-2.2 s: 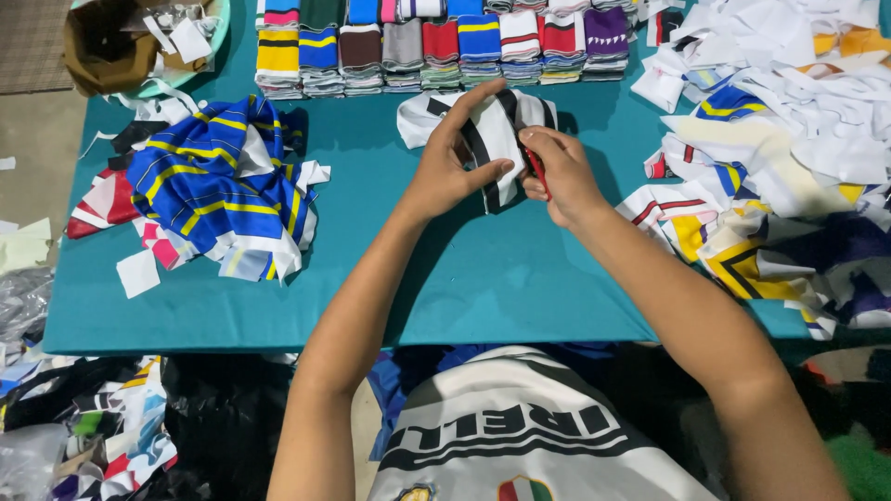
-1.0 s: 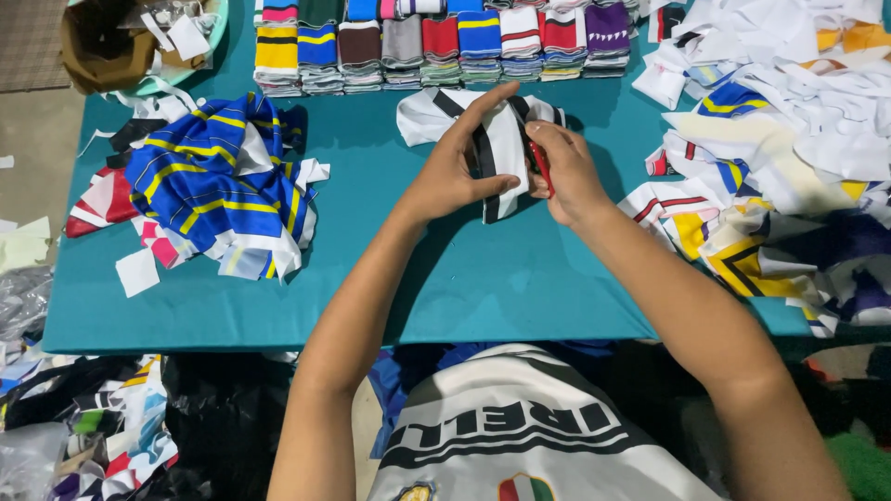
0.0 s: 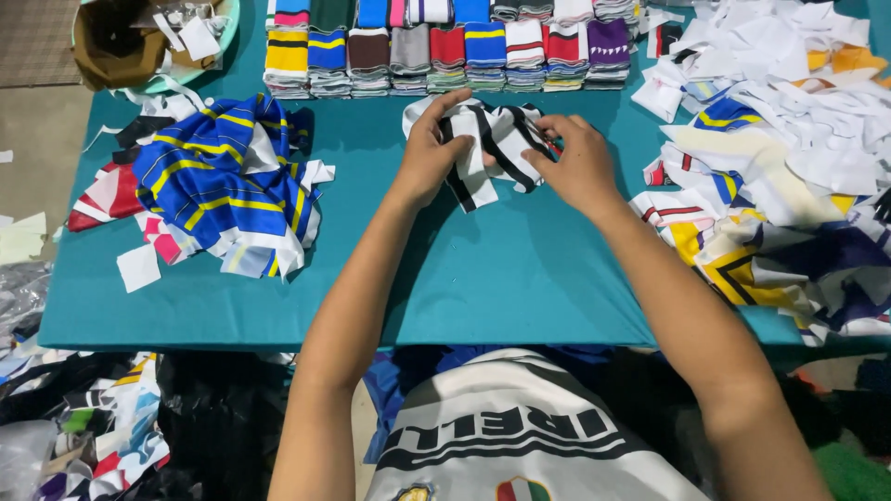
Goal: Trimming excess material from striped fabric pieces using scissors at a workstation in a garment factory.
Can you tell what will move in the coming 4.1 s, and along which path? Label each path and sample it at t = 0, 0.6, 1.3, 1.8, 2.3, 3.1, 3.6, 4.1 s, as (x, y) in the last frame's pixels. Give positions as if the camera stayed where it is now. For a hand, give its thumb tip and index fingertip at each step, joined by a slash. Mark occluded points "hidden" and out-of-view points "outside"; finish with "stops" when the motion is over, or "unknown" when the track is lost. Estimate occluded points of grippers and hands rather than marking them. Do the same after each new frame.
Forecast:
red-handled thread snips: (548, 136) (592, 114) (603, 108) (527, 160) (524, 159) (519, 160) (522, 162) (528, 163)
left hand: (466, 140)/(473, 92) (443, 98)/(444, 81) (468, 116)/(464, 81) (480, 130)/(473, 82) (500, 147)/(487, 90) (506, 151)/(490, 89) (511, 160)/(497, 89) (517, 168)/(507, 94)
right hand: (523, 152)/(535, 126) (562, 105)/(571, 104) (577, 104)/(587, 84) (525, 141)/(507, 160) (522, 136)/(506, 166) (519, 138)/(514, 169) (520, 138)/(516, 166) (523, 136)/(524, 169)

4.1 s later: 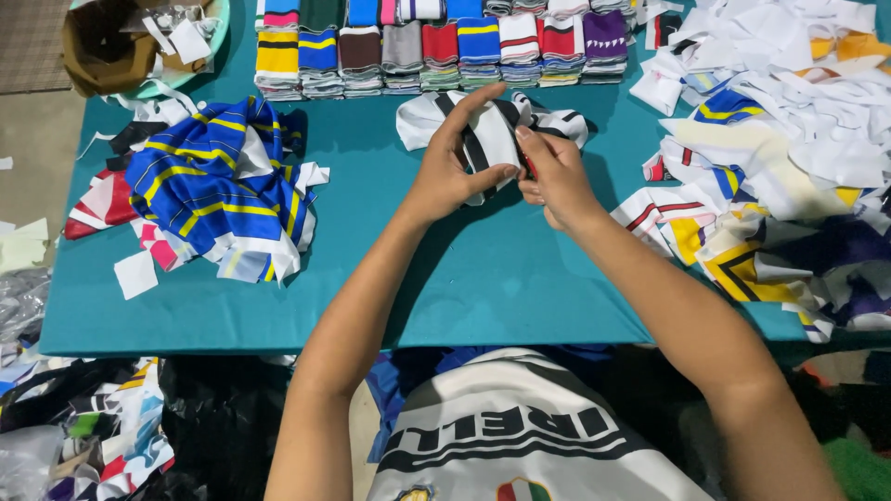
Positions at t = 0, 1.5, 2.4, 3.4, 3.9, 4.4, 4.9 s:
black-and-white striped fabric: (491, 135) (491, 139) (494, 99) (495, 135) (495, 133) stops
red-handled thread snips: (525, 157) (526, 156) (610, 104) (571, 119) (545, 139) (512, 156) (522, 160)
left hand: (513, 163)/(501, 88) (513, 177)/(508, 89) (470, 128)/(472, 76) (483, 146)/(467, 108) (472, 130)/(458, 86) (478, 127)/(451, 66) (498, 146)/(476, 75)
right hand: (520, 130)/(521, 163) (519, 128)/(520, 161) (597, 114)/(589, 100) (549, 107)/(556, 99) (528, 135)/(528, 121) (512, 144)/(494, 161) (517, 143)/(514, 164)

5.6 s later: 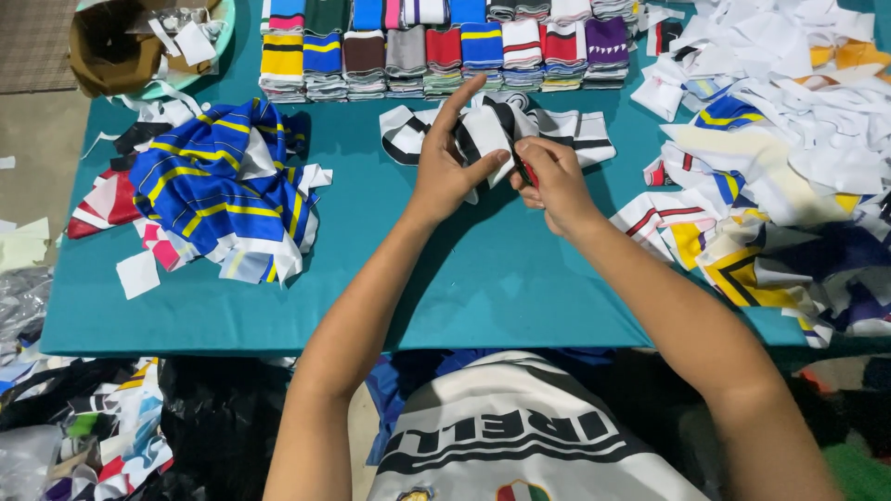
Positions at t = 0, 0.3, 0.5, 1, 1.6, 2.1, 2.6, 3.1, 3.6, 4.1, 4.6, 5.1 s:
black-and-white striped fabric: (493, 135) (494, 137) (494, 138) (496, 139) (495, 141) (493, 140) (490, 139) (509, 152) (527, 137) (499, 132) stops
red-handled thread snips: (525, 166) (527, 165) (528, 165) (532, 166) (531, 167) (529, 155) (554, 137) (579, 118) (604, 101) (542, 147) (518, 161) (513, 157)
left hand: (506, 150)/(482, 78) (509, 151)/(485, 79) (510, 155)/(485, 77) (516, 164)/(499, 86) (517, 170)/(500, 87) (505, 153)/(486, 81) (448, 128)/(451, 90) (481, 144)/(492, 109) (465, 128)/(477, 89) (475, 128)/(446, 71) (488, 136)/(452, 67) (489, 132)/(468, 85)
right hand: (517, 145)/(517, 166) (520, 144)/(518, 163) (520, 143)/(520, 164) (524, 142)/(529, 167) (523, 140)/(527, 165) (527, 139)/(511, 159) (546, 145)/(550, 135) (543, 115)/(567, 82) (577, 94)/(577, 100) (541, 118)/(514, 151) (518, 140)/(502, 177) (513, 140)/(504, 173)

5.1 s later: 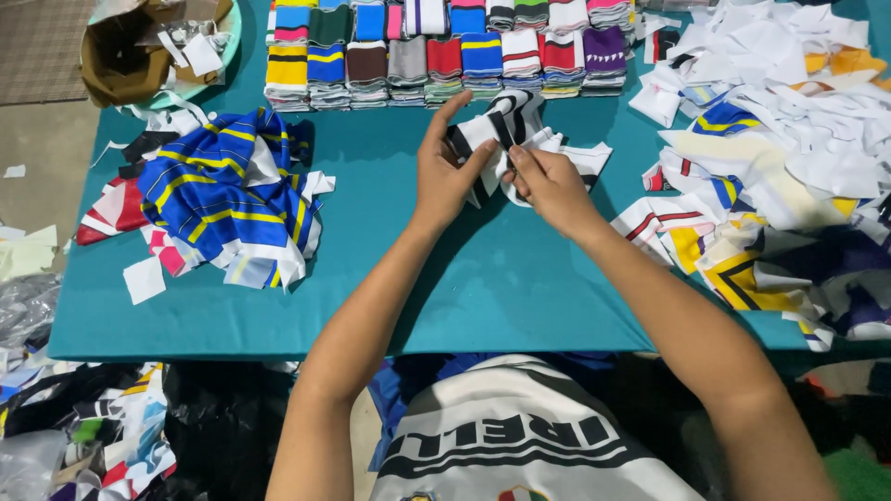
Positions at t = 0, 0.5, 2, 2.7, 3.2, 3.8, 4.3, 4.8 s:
red-handled thread snips: (515, 164) (563, 154) (509, 157) (523, 173) (527, 172) (527, 173) (535, 173) (534, 173)
left hand: (491, 141)/(470, 94) (427, 116)/(433, 89) (474, 131)/(461, 96) (484, 138)/(469, 90) (500, 157)/(492, 97) (499, 151)/(476, 86) (519, 170)/(500, 98) (517, 167)/(494, 94)
right hand: (515, 148)/(506, 181) (561, 162)/(560, 144) (515, 151)/(500, 175) (518, 157)/(498, 179) (522, 153)/(510, 175) (522, 152)/(513, 179) (527, 154)/(538, 178) (526, 152)/(531, 174)

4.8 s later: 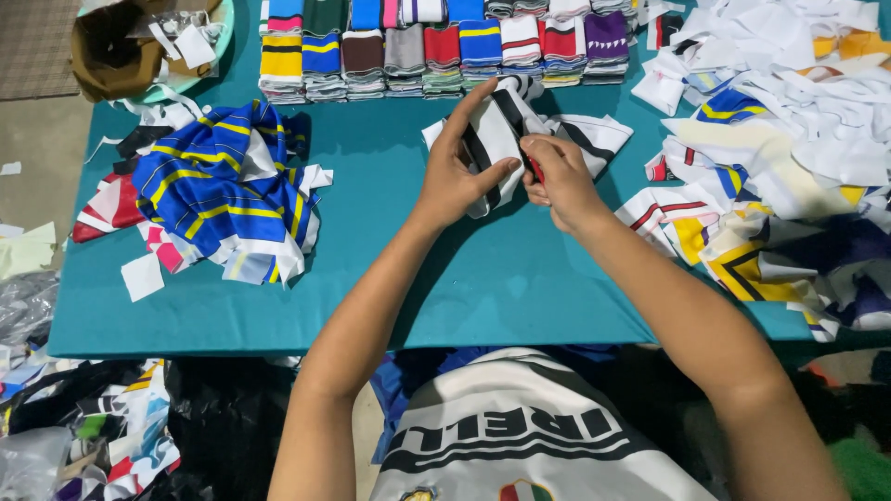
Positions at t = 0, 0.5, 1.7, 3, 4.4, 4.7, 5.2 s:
red-handled thread snips: (533, 164) (535, 165) (537, 167) (555, 138) (562, 131) (516, 164) (514, 163)
left hand: (516, 158)/(492, 84) (521, 165)/(500, 88) (522, 174)/(505, 90) (455, 107)/(464, 88) (484, 132)/(481, 100) (477, 129)/(462, 81) (497, 145)/(484, 88)
right hand: (525, 143)/(530, 165) (525, 139)/(537, 163) (527, 140)/(528, 162) (526, 133)/(529, 149) (534, 121)/(535, 124) (511, 145)/(493, 174) (511, 140)/(513, 167)

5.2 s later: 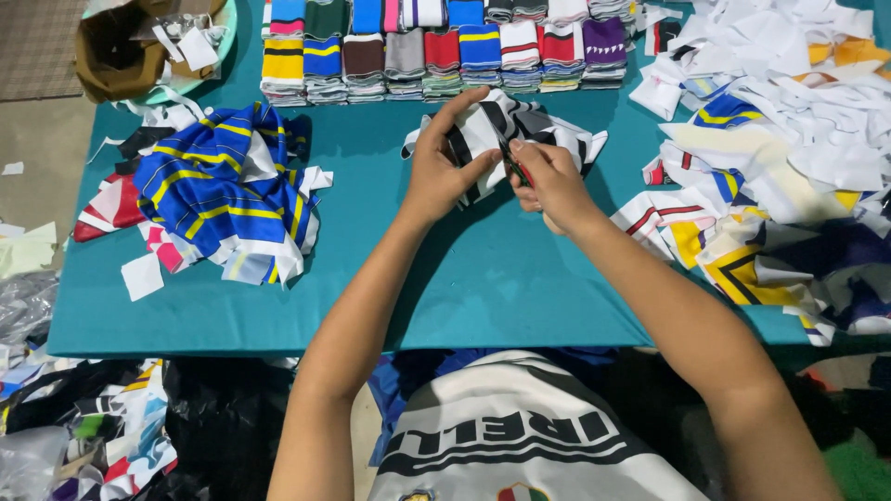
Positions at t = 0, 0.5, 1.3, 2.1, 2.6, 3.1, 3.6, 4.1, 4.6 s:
black-and-white striped fabric: (497, 136) (497, 137) (500, 140) (500, 144) (499, 144) (488, 146) (510, 116) (507, 136) (496, 136)
red-handled thread snips: (515, 166) (517, 166) (524, 165) (529, 166) (527, 165) (548, 138) (647, 104) (554, 136) (548, 131)
left hand: (498, 148)/(486, 92) (502, 149)/(483, 90) (510, 160)/(493, 91) (512, 168)/(498, 92) (514, 172)/(498, 90) (449, 108)/(461, 87) (462, 118)/(456, 72) (462, 137)/(482, 121) (460, 133)/(481, 119)
right hand: (512, 143)/(513, 170) (512, 146)/(511, 170) (516, 142)/(518, 171) (521, 136)/(523, 167) (519, 138)/(517, 171) (517, 135)/(533, 136) (627, 104)/(626, 88) (555, 146)/(554, 132) (558, 141)/(553, 128)

